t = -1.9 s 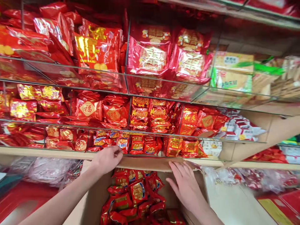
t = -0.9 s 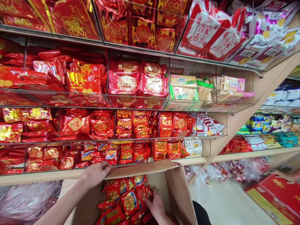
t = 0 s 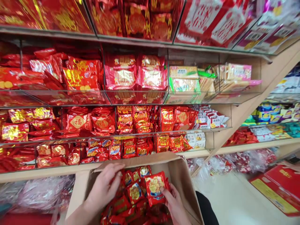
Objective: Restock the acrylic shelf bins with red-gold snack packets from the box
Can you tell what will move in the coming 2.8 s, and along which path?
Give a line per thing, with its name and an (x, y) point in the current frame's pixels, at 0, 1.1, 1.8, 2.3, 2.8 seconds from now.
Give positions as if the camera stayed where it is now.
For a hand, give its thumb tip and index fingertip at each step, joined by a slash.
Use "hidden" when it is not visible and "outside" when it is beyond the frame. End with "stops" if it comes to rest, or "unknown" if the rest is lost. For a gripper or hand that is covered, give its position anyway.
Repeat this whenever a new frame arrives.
red-gold snack packet: (156, 188) (158, 197) hidden hidden hidden
red-gold snack packet: hidden (141, 192) (149, 201) (153, 197) (147, 208)
left hand: (121, 173)/(124, 164) (139, 189)/(142, 186) (147, 196)/(145, 184) (143, 201)/(140, 192) (141, 192)/(144, 195)
right hand: (163, 187)/(162, 184) (165, 182)/(162, 189) (162, 187)/(155, 187) (162, 190)/(157, 191) (157, 192)/(150, 193)

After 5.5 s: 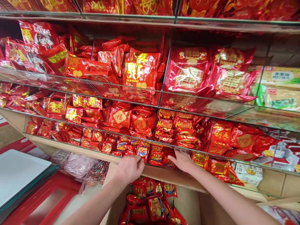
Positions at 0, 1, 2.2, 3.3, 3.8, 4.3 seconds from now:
red-gold snack packet: hidden hidden outside (176, 155) (173, 157) (171, 159)
left hand: (143, 160)/(140, 166) (142, 164)/(140, 169) (198, 212)/(196, 219) (149, 161)/(146, 164) (147, 160)/(145, 164) (147, 160)/(145, 163)

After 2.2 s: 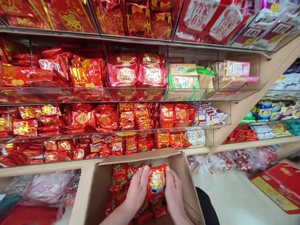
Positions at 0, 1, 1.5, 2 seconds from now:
red-gold snack packet: (157, 181) (144, 143) (144, 145) (144, 148)
left hand: (149, 169)/(152, 176) (119, 152)/(118, 157) stops
right hand: (167, 169)/(162, 178) (147, 144)/(147, 140) unknown

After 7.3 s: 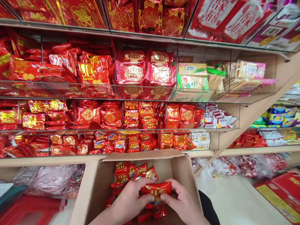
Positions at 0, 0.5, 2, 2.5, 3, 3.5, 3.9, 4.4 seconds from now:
red-gold snack packet: (157, 191) (150, 146) (146, 147) (146, 147) (146, 147) hidden hidden hidden
red-gold snack packet: hidden hidden hidden hidden (157, 190) (154, 187) (156, 197) (156, 147)
left hand: (153, 198)/(157, 183) (122, 151)/(121, 155) (120, 152)/(120, 155) (120, 152)/(120, 155) (118, 151)/(121, 146) (153, 173)/(153, 176) (152, 203)/(155, 191) (125, 155)/(121, 158)
right hand: (163, 195)/(161, 187) (155, 147)/(155, 143) (145, 142)/(147, 137) (159, 208)/(151, 189) (160, 188)/(158, 187) (161, 185)/(158, 176) (162, 202)/(158, 190) (163, 151)/(156, 147)

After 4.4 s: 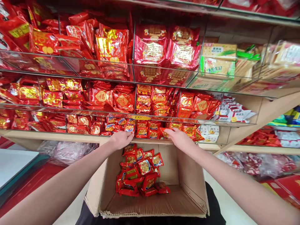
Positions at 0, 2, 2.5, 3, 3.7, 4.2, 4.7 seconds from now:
red-gold snack packet: (157, 161) (157, 161) (157, 161) (155, 159) (166, 159) (161, 168) (176, 148)
left hand: (134, 136)/(130, 139) (130, 136)/(128, 141) (130, 136)/(128, 141) (130, 135)/(127, 140) (131, 134)/(129, 137) (157, 168)/(158, 154) (143, 143)/(145, 140)

